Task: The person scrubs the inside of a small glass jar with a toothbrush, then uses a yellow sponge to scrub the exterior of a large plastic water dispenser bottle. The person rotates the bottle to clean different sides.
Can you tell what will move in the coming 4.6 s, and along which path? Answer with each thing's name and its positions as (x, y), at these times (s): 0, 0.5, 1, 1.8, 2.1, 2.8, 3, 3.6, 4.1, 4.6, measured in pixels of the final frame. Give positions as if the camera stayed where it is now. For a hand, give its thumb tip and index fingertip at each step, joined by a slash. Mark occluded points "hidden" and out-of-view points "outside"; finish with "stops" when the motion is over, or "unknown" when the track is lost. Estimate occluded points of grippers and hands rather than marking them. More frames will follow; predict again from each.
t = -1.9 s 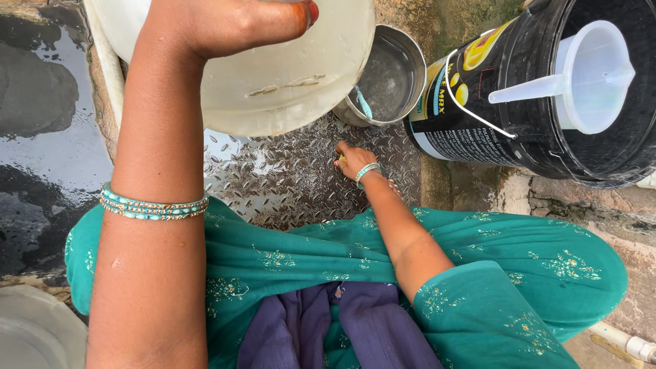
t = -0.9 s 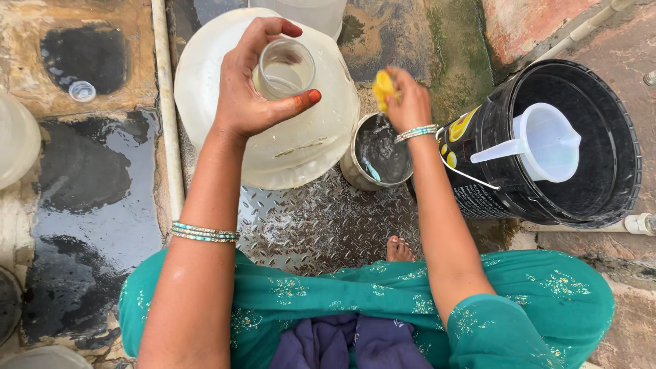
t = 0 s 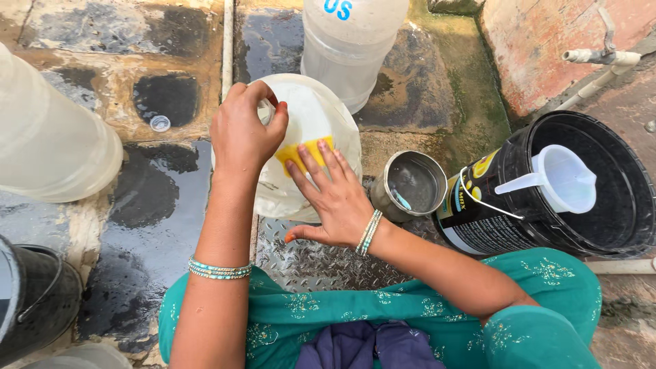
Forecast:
large translucent plastic water bottle: (292, 144) (274, 158) (274, 156) (274, 141) (274, 138) (269, 148) (268, 151) (264, 148) (268, 147) (262, 145)
yellow sponge: (305, 154) (285, 132) (307, 124) (308, 128) (290, 138) (316, 143) (300, 105) (295, 120) (297, 108) (321, 123)
left hand: (284, 107)/(273, 107) (240, 115)/(232, 112) (219, 116)/(212, 113) (216, 96)/(207, 97) (218, 95)/(209, 99) (209, 95)/(185, 106) (206, 100)/(195, 101) (180, 108)/(172, 105) (191, 110)/(181, 104) (173, 110)/(168, 106)
right hand: (289, 223)/(296, 153) (273, 192)/(272, 139) (319, 131)/(303, 117) (294, 188)/(308, 129) (273, 204)/(276, 149) (312, 186)/(312, 131) (326, 145)/(306, 110) (327, 153)/(307, 124) (341, 126)/(304, 111) (354, 132)/(323, 124)

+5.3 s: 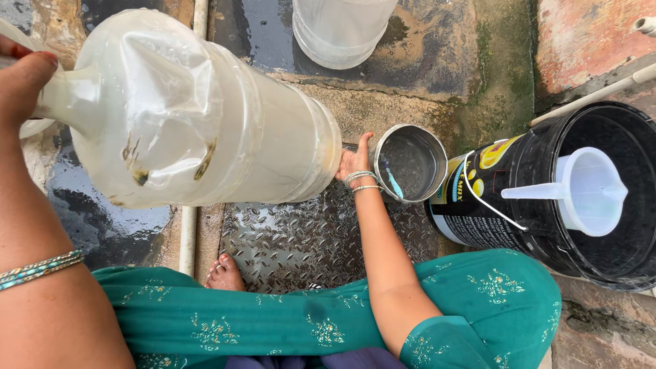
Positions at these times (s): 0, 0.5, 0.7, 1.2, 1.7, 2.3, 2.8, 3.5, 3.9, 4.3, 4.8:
large translucent plastic water bottle: (200, 118) (209, 118) (216, 116) (220, 116) (222, 106) (225, 112) (224, 120) (226, 123) (240, 128) (237, 122) (244, 130)
yellow sponge: (266, 101) (240, 108) (313, 109) (249, 128) (246, 122) (243, 123) (240, 123) (237, 108) (184, 149) (225, 86) (239, 83)
left hand: (49, 64)/(38, 62) (61, 64)/(45, 72) (61, 72)/(44, 70) (68, 60)/(49, 72) (88, 64)/(80, 55) (79, 60)/(64, 61) (108, 66)/(68, 65) (129, 62)/(95, 57) (152, 51)/(126, 51) (152, 41)/(124, 41) (162, 41)/(147, 39)
right hand: (371, 132)/(321, 142) (256, 174)/(247, 113) (306, 146)/(320, 109) (249, 204)/(251, 135) (249, 198)/(252, 130) (382, 133)/(341, 140) (236, 196)/(251, 126) (215, 173)/(247, 97) (145, 244)/(161, 142) (158, 203)/(197, 83) (176, 151)/(212, 78)

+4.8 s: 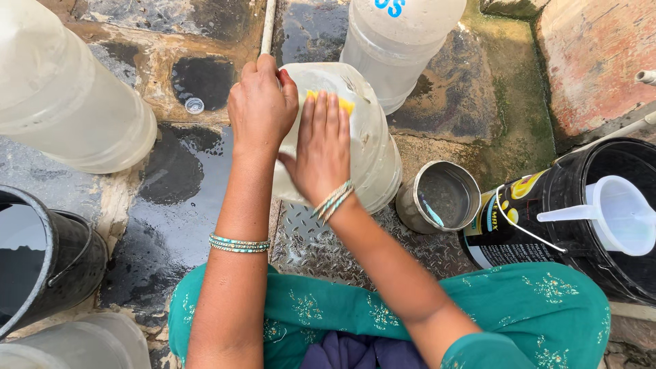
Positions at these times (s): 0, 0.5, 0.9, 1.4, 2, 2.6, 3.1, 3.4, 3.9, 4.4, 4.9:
large translucent plastic water bottle: (330, 138) (330, 136) (329, 134) (326, 134) (326, 133) (322, 124) (314, 124) (314, 129) (301, 129) (295, 134) (299, 131)
yellow sponge: (330, 103) (322, 153) (313, 187) (339, 180) (372, 94) (396, 135) (391, 146) (390, 120) (402, 166) (392, 130) (404, 139)
left hand: (282, 72)/(271, 71) (284, 74)/(274, 74) (275, 69)/(263, 72) (265, 73)/(252, 75) (259, 78)/(248, 77) (240, 77)/(236, 74) (222, 82)/(219, 84) (227, 81)/(222, 83) (198, 85)/(198, 84) (186, 88)/(176, 87) (188, 89)/(182, 87)
right hand: (275, 155)/(311, 99) (301, 217)/(305, 162) (266, 246)/(301, 180) (285, 240)/(319, 182) (385, 128)/(378, 91) (405, 152)/(395, 134) (374, 174)/(388, 148) (406, 136)/(390, 119) (410, 167)/(397, 168) (386, 148)/(387, 128) (394, 152)/(402, 134)

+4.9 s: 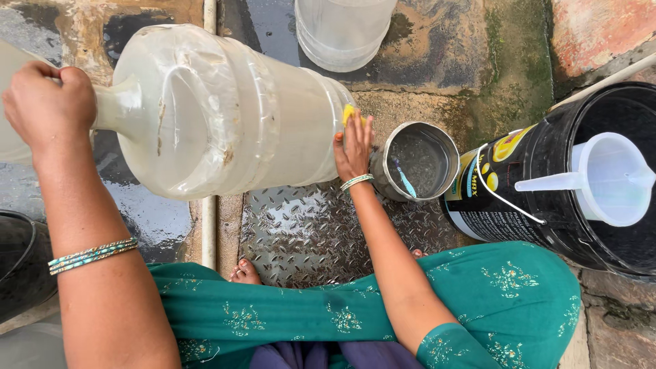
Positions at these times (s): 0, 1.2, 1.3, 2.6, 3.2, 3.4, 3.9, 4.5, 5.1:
yellow sponge: (348, 115) (284, 114) (338, 104) (274, 86) (287, 93) (261, 117) (415, 141) (350, 124) (355, 131)
left hand: (62, 83)/(57, 79) (107, 75)/(92, 69) (102, 73)/(81, 69) (82, 80)/(66, 85) (118, 82)/(79, 79) (117, 77)/(79, 78) (112, 80)/(79, 70) (112, 79)/(82, 71) (113, 77)/(83, 73)
right hand: (334, 133)/(349, 107) (280, 153)/(295, 110) (333, 117)/(342, 97) (278, 135)/(275, 87) (295, 149)/(296, 102) (263, 179)/(269, 115) (413, 147)/(417, 140) (343, 119)/(346, 104) (350, 135)/(360, 120)

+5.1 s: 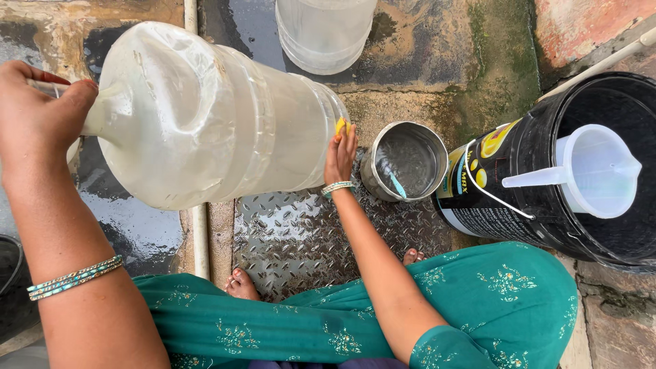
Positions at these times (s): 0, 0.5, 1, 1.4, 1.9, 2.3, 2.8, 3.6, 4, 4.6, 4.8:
large translucent plastic water bottle: (215, 119) (211, 118) (216, 131) (213, 136) (207, 136) (214, 135) (212, 138) (206, 134) (214, 124) stops
yellow sponge: (342, 128) (340, 142) (343, 118) (240, 106) (207, 125) (190, 147) (213, 152) (155, 181) (243, 159) (337, 119) (278, 91)
left hand: (88, 88)/(57, 85) (81, 85)/(50, 82) (95, 88)/(47, 89) (91, 95)/(42, 88) (75, 94)/(56, 94) (81, 92)/(63, 92) (114, 78)/(71, 68) (101, 80)/(76, 79) (95, 75)/(68, 72) (87, 91)/(74, 88) (97, 95)/(68, 90)
right hand: (337, 133)/(347, 117) (323, 156)/(346, 132) (354, 114)/(342, 108) (240, 158)/(237, 90) (206, 203)/(202, 114) (184, 241)/(179, 149) (188, 232)/(198, 152) (152, 271)/(138, 182) (221, 226)/(236, 152) (336, 118)/(338, 105) (285, 136)/(281, 91)

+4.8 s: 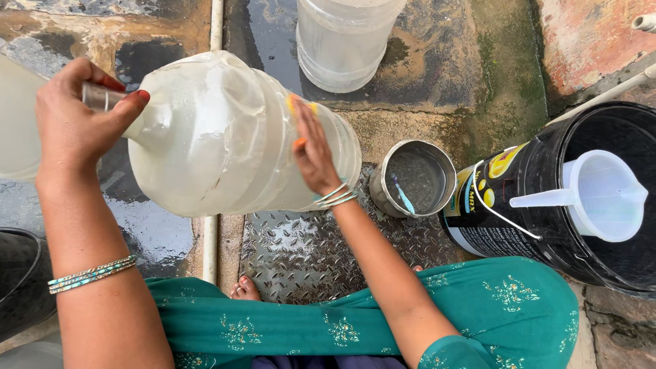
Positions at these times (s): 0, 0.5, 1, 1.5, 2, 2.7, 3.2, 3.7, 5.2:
large translucent plastic water bottle: (238, 136) (231, 141) (223, 136) (223, 132) (218, 133) (224, 126) (224, 132) (232, 144) (226, 128)
yellow sponge: (299, 106) (352, 130) (342, 144) (348, 153) (339, 129) (283, 128) (328, 132) (359, 134) (269, 125)
left hand: (137, 102)/(112, 96) (122, 104)/(96, 104) (113, 105)/(89, 101) (108, 106)/(87, 105) (96, 100)/(81, 100) (103, 108)/(94, 100) (105, 107)/(90, 107) (94, 113)/(80, 122) (113, 102)/(87, 95)
right hand: (304, 147)/(301, 106) (355, 131)/(354, 120) (328, 158)/(346, 133) (343, 167)/(350, 144) (326, 152)/(338, 123) (271, 190)/(282, 133) (371, 153)/(348, 154) (364, 137)/(361, 130) (265, 196)/(272, 135)

